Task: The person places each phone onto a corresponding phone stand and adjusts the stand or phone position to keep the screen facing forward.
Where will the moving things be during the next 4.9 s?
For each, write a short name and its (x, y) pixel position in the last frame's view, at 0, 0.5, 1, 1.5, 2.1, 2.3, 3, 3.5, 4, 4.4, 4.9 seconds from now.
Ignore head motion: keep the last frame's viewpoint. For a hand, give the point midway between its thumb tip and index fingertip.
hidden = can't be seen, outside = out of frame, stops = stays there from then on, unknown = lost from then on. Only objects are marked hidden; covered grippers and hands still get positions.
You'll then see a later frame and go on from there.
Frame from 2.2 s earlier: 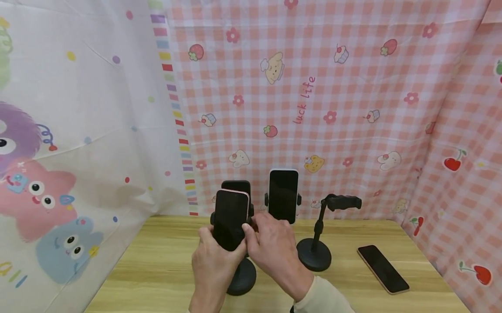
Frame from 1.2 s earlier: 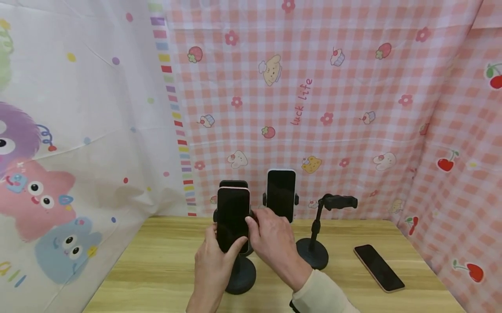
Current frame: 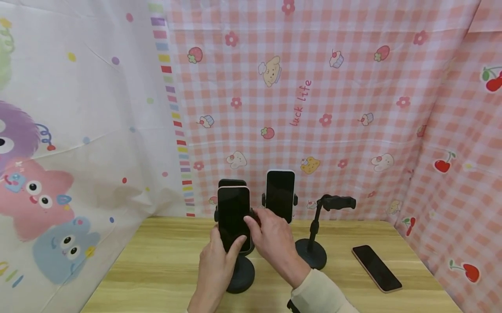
left hand: (233, 227) (233, 227) (233, 231) (233, 240) (232, 252) (232, 253) (230, 269) (226, 286) (225, 292) (223, 294) (222, 296)
right hand: (246, 216) (247, 216) (247, 216) (248, 216) (248, 222) (248, 225) (251, 230) (261, 235) (274, 241) (286, 243) (299, 238)

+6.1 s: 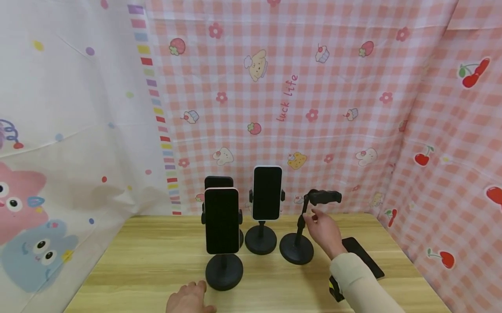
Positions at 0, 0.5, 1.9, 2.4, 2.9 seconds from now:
black phone stand: (301, 225) (301, 225) (300, 230) (298, 234) (294, 240)
right hand: (304, 208) (298, 208) (298, 216) (296, 221) (292, 226)

